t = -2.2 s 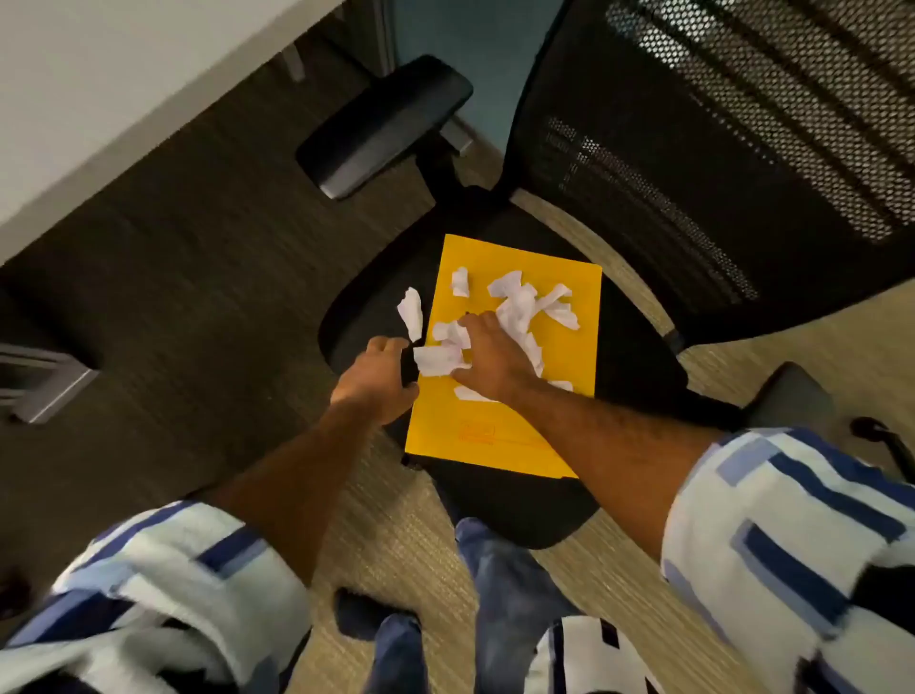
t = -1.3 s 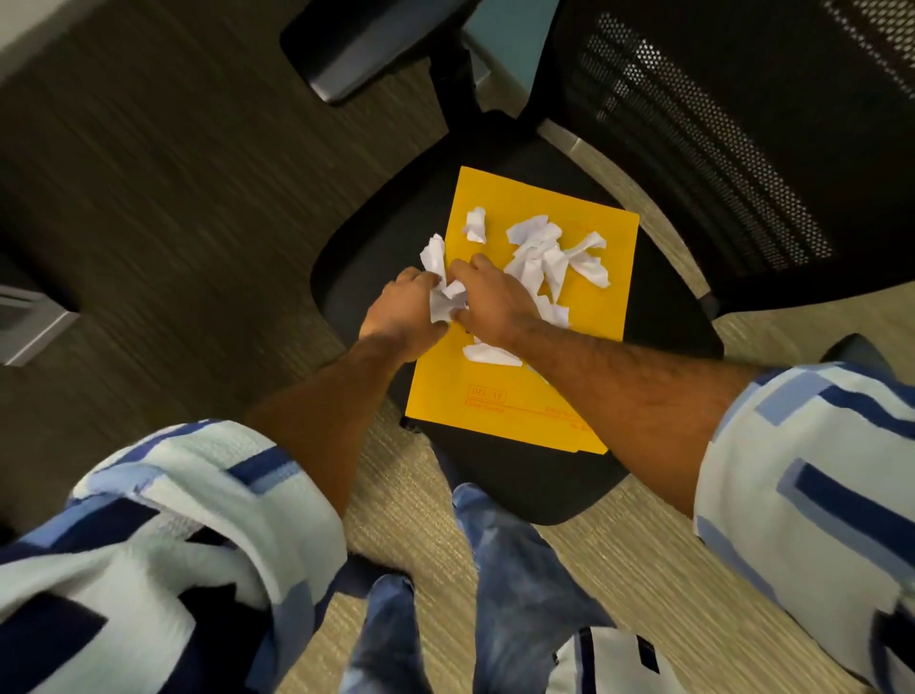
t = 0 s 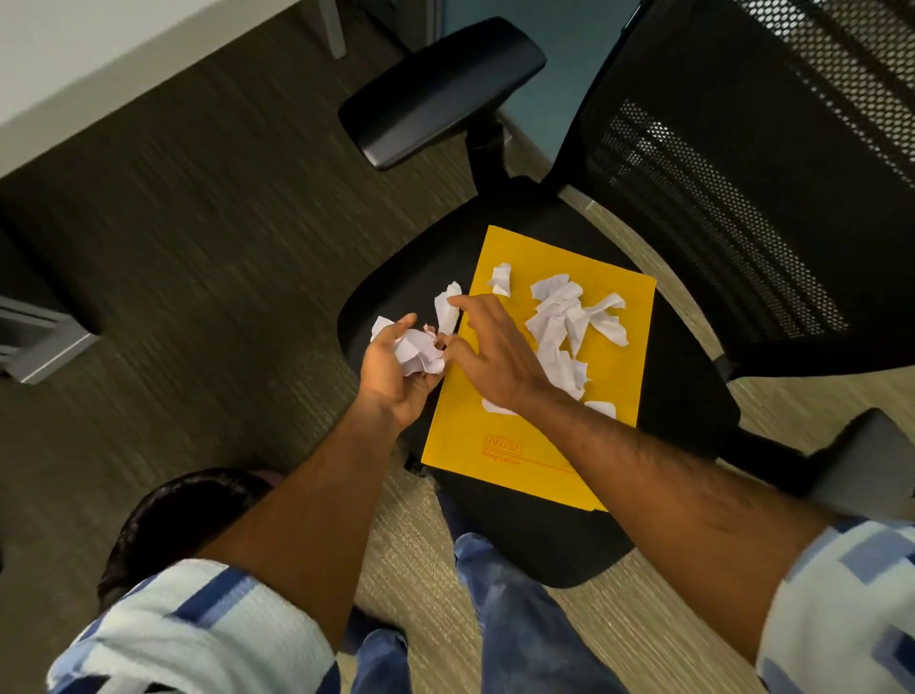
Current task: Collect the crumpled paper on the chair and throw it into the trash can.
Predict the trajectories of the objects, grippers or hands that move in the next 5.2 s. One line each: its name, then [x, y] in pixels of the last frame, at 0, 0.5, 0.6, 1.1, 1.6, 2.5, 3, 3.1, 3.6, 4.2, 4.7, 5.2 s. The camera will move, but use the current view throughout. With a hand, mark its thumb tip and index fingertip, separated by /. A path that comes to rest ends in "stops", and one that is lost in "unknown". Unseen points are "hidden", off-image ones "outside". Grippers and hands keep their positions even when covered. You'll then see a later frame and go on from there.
bunch of crumpled white paper: [413, 349] [379, 358] [375, 357] [331, 386] [234, 489] [232, 533] stops
bunch of crumpled white paper: [562, 378] [562, 378] [562, 378] [562, 378] [562, 378] [562, 378] [562, 378] [562, 378] [562, 378] [562, 378] [523, 388] [531, 410]
left hand: [418, 323]/[425, 319] [372, 335]/[379, 333] [365, 335]/[373, 334] [291, 396]/[307, 387] [83, 570]/[141, 542] [88, 611]/[107, 613] [167, 521]/[169, 513] [190, 492]/[189, 484] [294, 400]/[289, 382] [451, 385]/[434, 347] [497, 404]/[481, 357] [505, 439]/[501, 383]
right hand: [450, 335]/[451, 302] [445, 326]/[438, 300] [438, 324]/[434, 305] [308, 419]/[293, 388] [152, 569]/[148, 548] [181, 551]/[191, 531] [245, 511]/[247, 503] [256, 489]/[258, 483] [351, 407]/[340, 403] [524, 391]/[551, 351] [523, 391]/[542, 339] [529, 435]/[557, 393]

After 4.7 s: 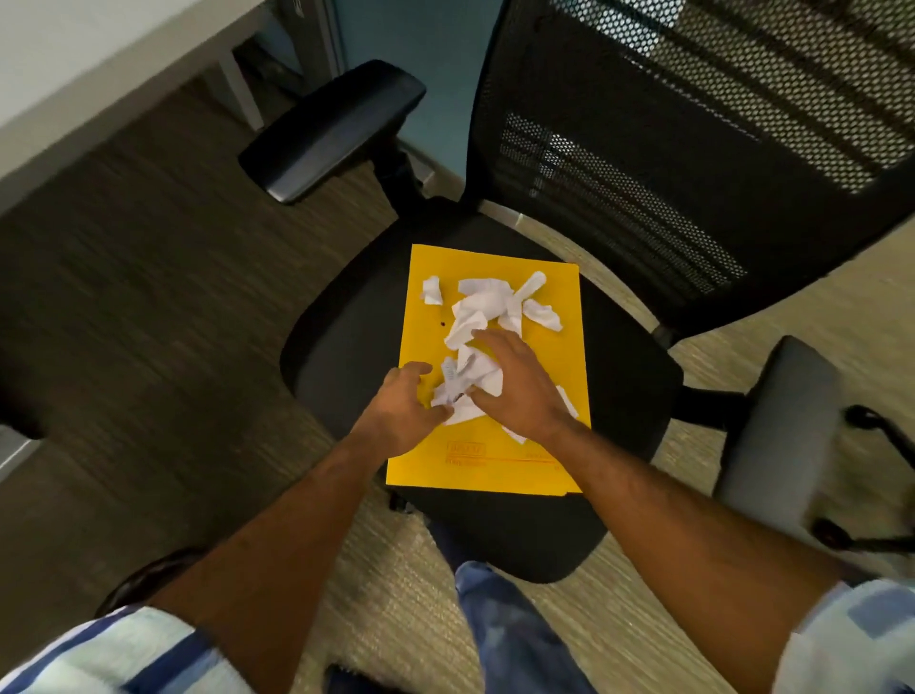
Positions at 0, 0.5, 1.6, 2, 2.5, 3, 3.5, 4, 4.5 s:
bunch of crumpled white paper: [469, 386] [483, 408] [481, 417] [457, 407] [344, 432] [175, 554] [61, 692] [112, 686] hidden
left hand: [449, 409]/[427, 368] [464, 442]/[451, 389] [481, 459]/[482, 407] [454, 443]/[459, 396] [339, 477]/[337, 420] [184, 599]/[168, 546] outside/[47, 692] outside outside/[99, 682]
right hand: [470, 390]/[477, 337] [487, 433]/[506, 388] [466, 440]/[474, 389] [442, 431]/[448, 378] [338, 460]/[329, 426] [177, 591]/[171, 545] outside/[60, 679] [130, 679]/[134, 633] [164, 649]/[169, 625]

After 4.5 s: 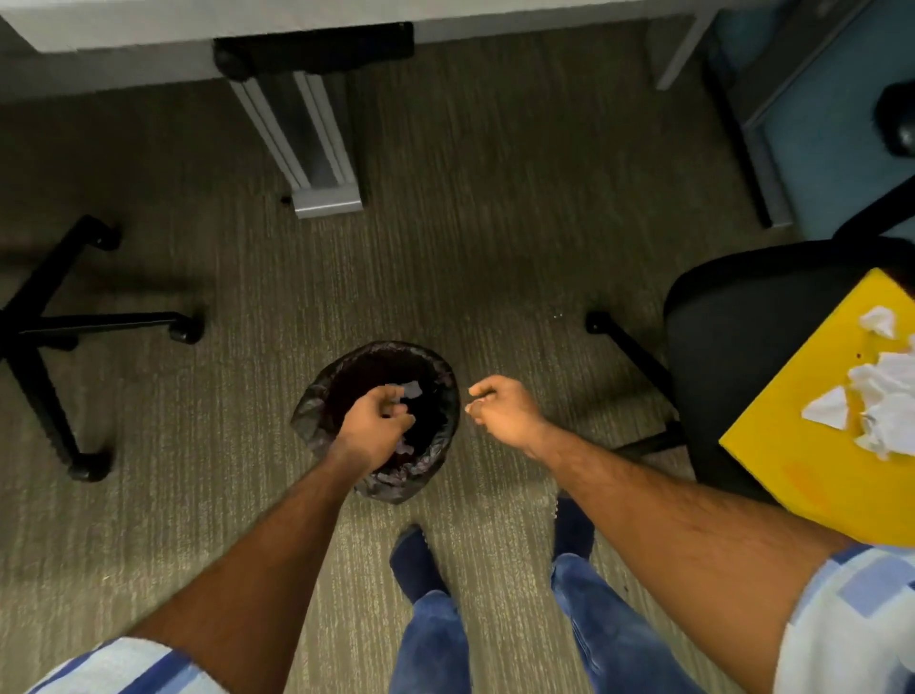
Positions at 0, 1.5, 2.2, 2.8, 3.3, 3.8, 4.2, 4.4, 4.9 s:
bunch of crumpled white paper: [869, 421] [855, 420] [846, 435] [825, 437] [750, 388] [565, 379] [433, 403] [405, 401] [377, 409]
left hand: [407, 414]/[401, 392] [820, 393]/[812, 357] [835, 443]/[845, 394] [836, 458]/[834, 405] [761, 404]/[754, 384] [561, 376]/[567, 380] [426, 386]/[429, 410] [397, 399]/[390, 409] [361, 420]/[346, 413]
right hand: [469, 409]/[471, 397] [846, 432]/[880, 400] [864, 470]/[899, 428] [819, 467]/[850, 427] [745, 415]/[770, 392] [573, 392]/[584, 391] [440, 404]/[448, 403] [411, 403]/[419, 399] [408, 418]/[420, 396]

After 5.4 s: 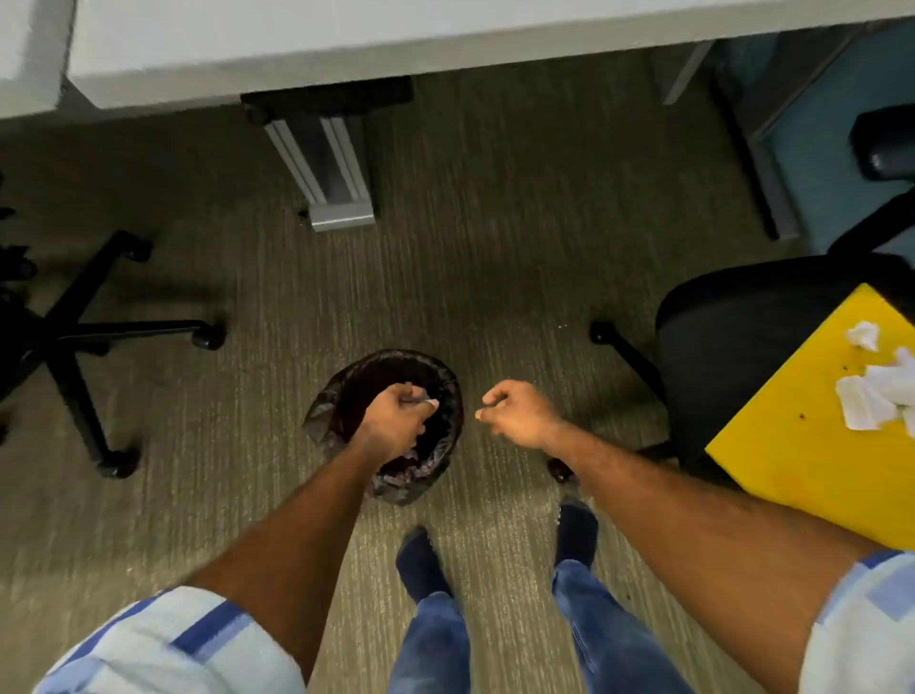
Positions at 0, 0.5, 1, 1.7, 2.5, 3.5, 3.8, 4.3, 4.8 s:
bunch of crumpled white paper: [875, 391] [875, 391] [875, 391] [848, 395] [825, 409] [778, 386] [705, 368] [523, 390] [406, 410]
left hand: [434, 405]/[424, 399] [585, 367]/[566, 358] [757, 374]/[732, 352] [883, 414]/[869, 371] [858, 444]/[871, 377] [782, 394]/[801, 389] [693, 376]/[698, 351] [521, 398]/[512, 386] [406, 426]/[397, 393]
right hand: [475, 414]/[483, 407] [640, 402]/[650, 398] [838, 431]/[846, 414] [880, 417]/[900, 389] [825, 460]/[873, 426] [791, 404]/[805, 390] [716, 390]/[725, 374] [536, 418]/[535, 391] [408, 441]/[405, 406]

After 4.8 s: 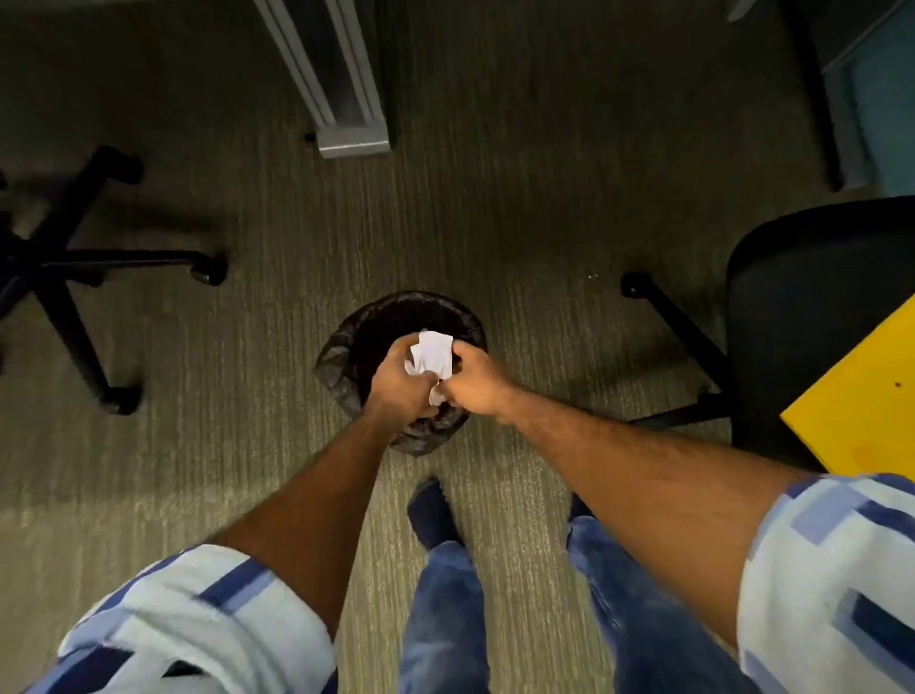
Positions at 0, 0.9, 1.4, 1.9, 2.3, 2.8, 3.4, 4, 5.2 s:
bunch of crumpled white paper: [432, 358] [454, 354] hidden hidden hidden hidden hidden hidden hidden
left hand: [432, 376]/[421, 339] [460, 362]/[454, 346] [641, 307]/[634, 287] [873, 314]/[856, 287] outside outside outside outside outside
right hand: [435, 392]/[431, 353] [506, 382]/[509, 365] [715, 351]/[715, 338] outside outside outside outside outside outside

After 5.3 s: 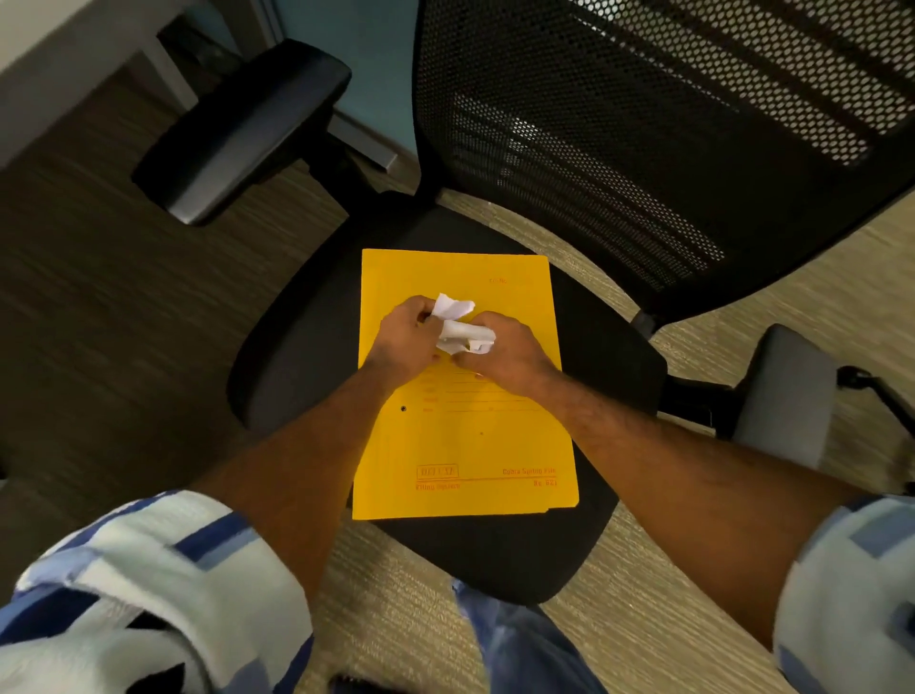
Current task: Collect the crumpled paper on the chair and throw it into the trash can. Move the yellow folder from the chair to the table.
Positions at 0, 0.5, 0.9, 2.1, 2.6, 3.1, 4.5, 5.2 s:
yellow folder: [463, 381] [463, 381] [463, 381] [463, 381] [463, 381] [463, 381] [465, 375] [276, 265]
bunch of crumpled white paper: [460, 328] [346, 392] [190, 516] outside outside hidden hidden hidden
left hand: [436, 317]/[440, 312] [347, 381]/[348, 387] [193, 516]/[195, 507] outside outside [95, 635]/[94, 626] [384, 395]/[383, 357] [54, 389]/outside
right hand: [456, 359]/[464, 336] [335, 427]/[338, 385] [184, 560]/[186, 518] outside outside [168, 610]/[171, 553] [485, 377]/[513, 339] [405, 332]/[395, 292]

